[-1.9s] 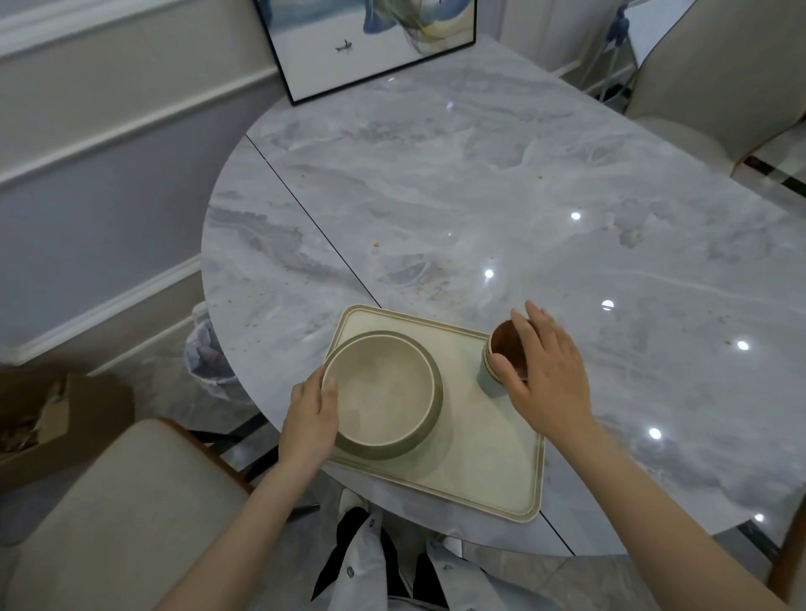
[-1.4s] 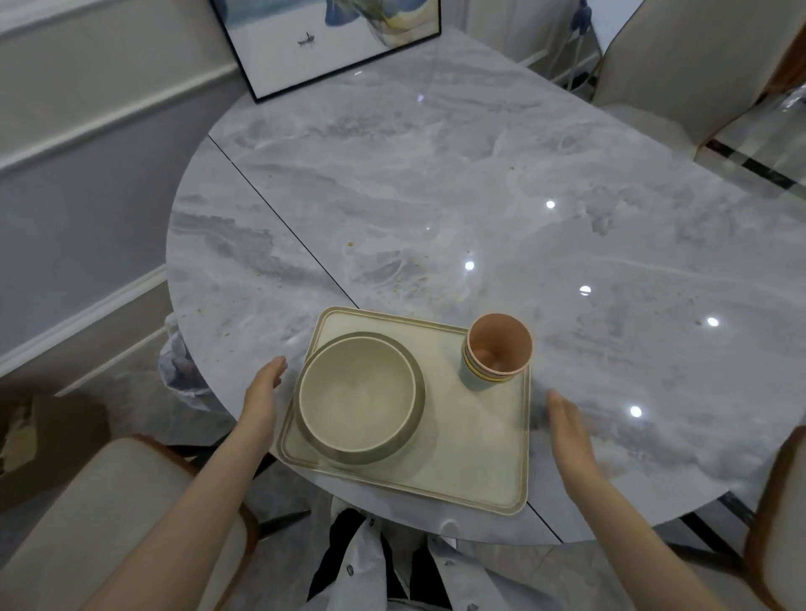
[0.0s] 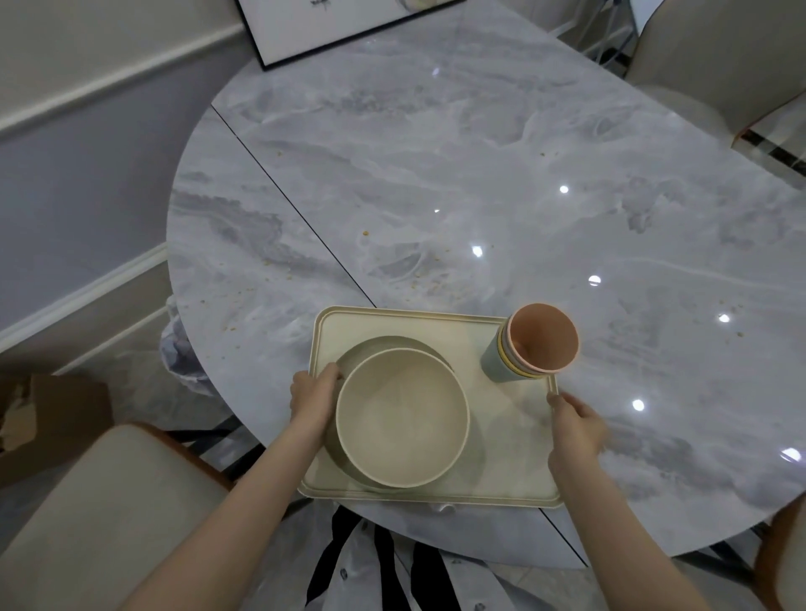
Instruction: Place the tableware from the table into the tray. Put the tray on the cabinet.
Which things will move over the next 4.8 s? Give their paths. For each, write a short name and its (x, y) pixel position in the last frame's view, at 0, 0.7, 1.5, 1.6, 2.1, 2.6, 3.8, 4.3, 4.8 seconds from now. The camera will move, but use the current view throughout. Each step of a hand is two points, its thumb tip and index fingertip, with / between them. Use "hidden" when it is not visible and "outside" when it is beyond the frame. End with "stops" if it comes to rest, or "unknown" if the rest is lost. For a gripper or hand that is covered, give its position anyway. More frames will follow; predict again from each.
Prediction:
cream rectangular tray: (437, 407) (430, 408) (286, 472) (261, 511) outside outside hidden hidden hidden
stack of beige bowls and plates: (398, 416) (398, 415) (269, 468) (246, 506) outside outside hidden hidden hidden
stack of colored cups: (533, 343) (528, 335) (344, 333) (302, 363) outside hidden hidden hidden hidden
left hand: (338, 367)/(328, 378) (325, 364)/(328, 375) (140, 484)/(169, 479) (102, 544)/(135, 539) outside outside unknown
right hand: (551, 393)/(558, 392) (536, 371)/(545, 383) (401, 352)/(411, 330) (373, 365)/(379, 334) (208, 491)/(213, 448) outside unknown

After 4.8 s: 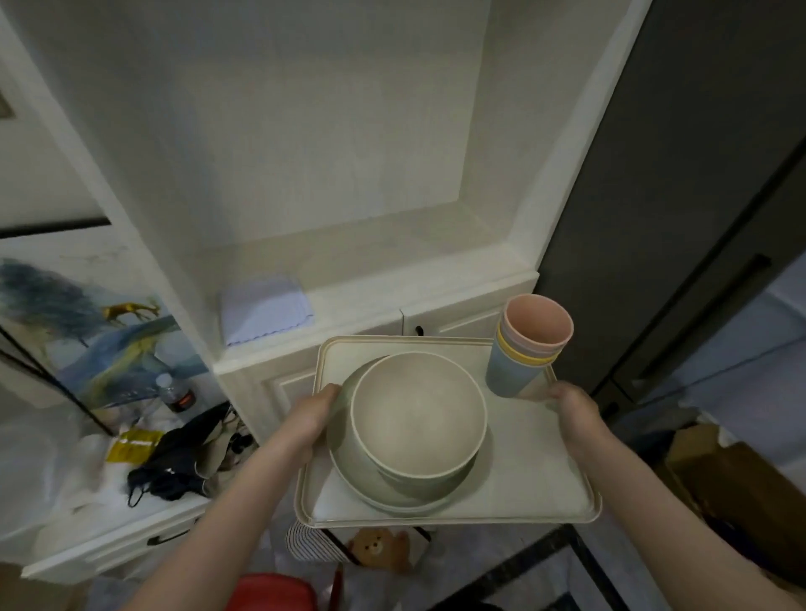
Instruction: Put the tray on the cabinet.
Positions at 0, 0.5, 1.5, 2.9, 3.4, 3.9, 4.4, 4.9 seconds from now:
cream rectangular tray: (442, 428) (433, 337) (432, 292) (432, 298) (435, 296) (431, 279) (424, 264) (423, 261)
stack of beige bowls and plates: (413, 425) (408, 329) (415, 286) (417, 293) (419, 290) (416, 270) (409, 253) (408, 250)
stack of colored cups: (529, 343) (497, 249) (474, 205) (468, 215) (470, 207) (466, 196) (458, 185) (453, 182)
left hand: (337, 386)/(347, 402) (348, 292)/(352, 309) (353, 246)/(352, 266) (353, 252)/(356, 265) (376, 295)/(369, 294) (375, 270)/(367, 271) (372, 247)/(361, 248) (365, 255)/(358, 244)
right hand: (544, 394)/(536, 390) (517, 282)/(512, 286) (496, 233)/(493, 238) (482, 249)/(492, 238) (475, 279)/(468, 262) (468, 261)/(464, 248) (461, 243)/(456, 237) (454, 238)/(451, 231)

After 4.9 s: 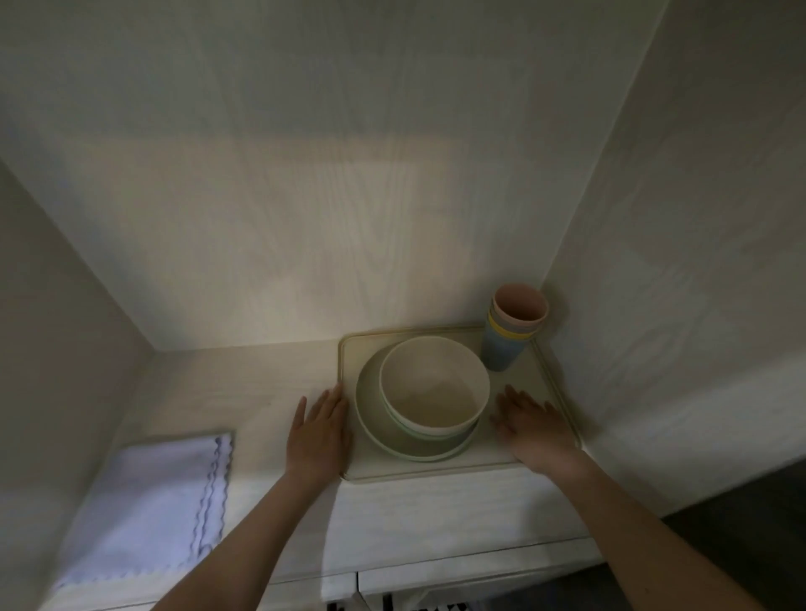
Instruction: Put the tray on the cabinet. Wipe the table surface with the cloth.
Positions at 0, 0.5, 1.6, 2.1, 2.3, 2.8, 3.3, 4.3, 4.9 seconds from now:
cream rectangular tray: (453, 401) (439, 379) (439, 379) (439, 379) (439, 379) (439, 379) (439, 379) hidden hidden
pale lavender cloth: (151, 508) (151, 508) (151, 508) (178, 488) (174, 523) (189, 528) outside outside hidden
left hand: (346, 420)/(346, 391) (327, 453)/(319, 413) outside outside outside outside outside unknown
right hand: (496, 418)/(496, 392) (507, 430)/(508, 408) outside/(173, 562) outside/(92, 531) outside/(90, 584) outside/(87, 584) outside unknown

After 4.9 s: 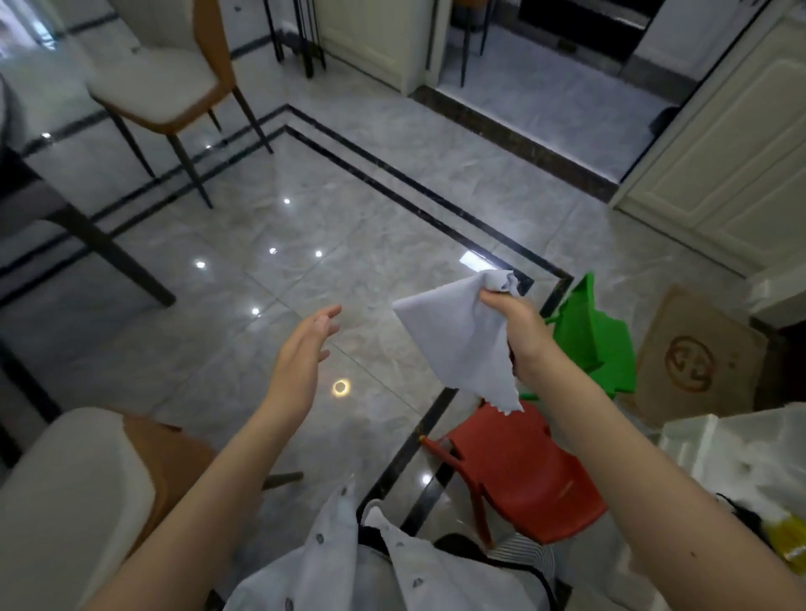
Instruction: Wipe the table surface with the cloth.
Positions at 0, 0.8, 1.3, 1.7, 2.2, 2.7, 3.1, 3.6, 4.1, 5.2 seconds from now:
pale lavender cloth: (467, 334) (320, 146) (244, 57) (130, 27) outside outside outside outside outside outside
left hand: (319, 315)/(340, 303) (183, 175)/(195, 162) (125, 77)/(137, 69) (14, 64)/(28, 60) outside outside outside outside outside outside
right hand: (478, 291)/(464, 295) (320, 120)/(316, 125) (243, 40)/(239, 43) (124, 10)/(131, 25) outside outside outside outside outside outside

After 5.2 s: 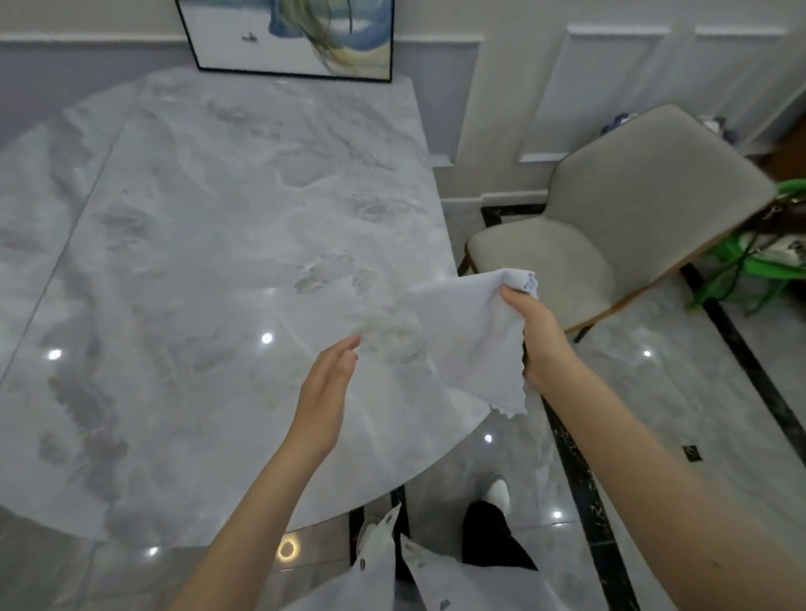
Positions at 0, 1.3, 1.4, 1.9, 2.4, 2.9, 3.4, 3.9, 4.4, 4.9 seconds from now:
pale lavender cloth: (476, 334) (558, 142) (538, 124) (459, 107) (400, 63) (381, 92) (367, 109) (371, 155) (376, 103) (401, 45)
left hand: (353, 345)/(362, 334) (464, 210)/(470, 206) (440, 199)/(447, 193) (399, 178)/(399, 166) (377, 157)/(373, 154) (381, 135)/(373, 151) (379, 137)/(371, 144) (369, 154)/(357, 158) (377, 125)/(366, 124) (373, 85)/(362, 95)
right hand: (501, 288)/(490, 293) (571, 116)/(553, 136) (552, 98)/(536, 111) (466, 80)/(459, 95) (408, 48)/(401, 58) (374, 108)/(361, 107) (361, 119)/(350, 120) (369, 138)/(369, 159) (379, 79)/(368, 94) (405, 37)/(404, 44)

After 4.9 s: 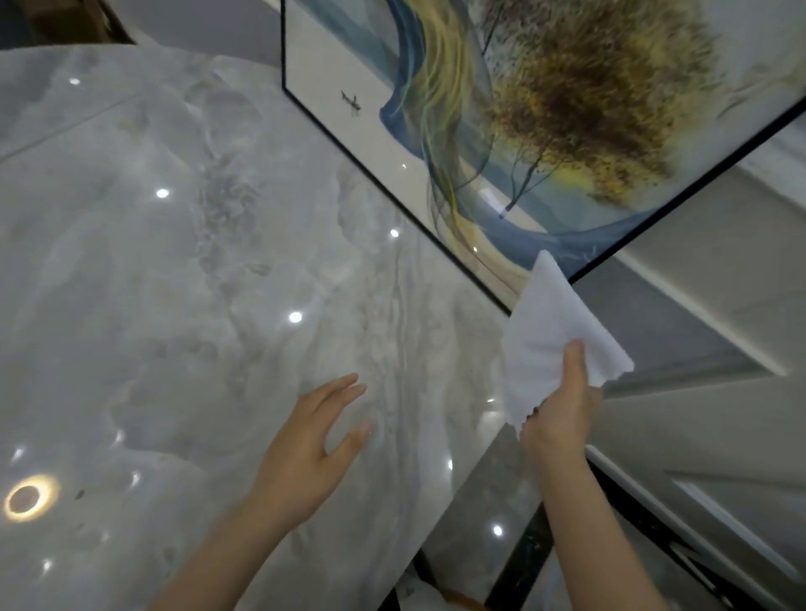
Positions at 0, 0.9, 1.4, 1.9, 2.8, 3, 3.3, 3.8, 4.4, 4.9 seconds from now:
pale lavender cloth: (554, 340) (460, 345) (320, 438) (386, 338) (93, 475) (43, 598) outside (174, 608) (184, 469) outside
left hand: (366, 426)/(369, 386) (352, 444)/(357, 404) (236, 488)/(239, 447) (119, 568)/(121, 529) outside outside outside outside outside outside
right hand: (571, 341)/(564, 339) (442, 350)/(455, 320) (320, 456)/(305, 442) (414, 332)/(388, 328) (74, 495)/(78, 477) (55, 609)/outside outside (219, 570)/(169, 593) (175, 478)/(181, 454) outside

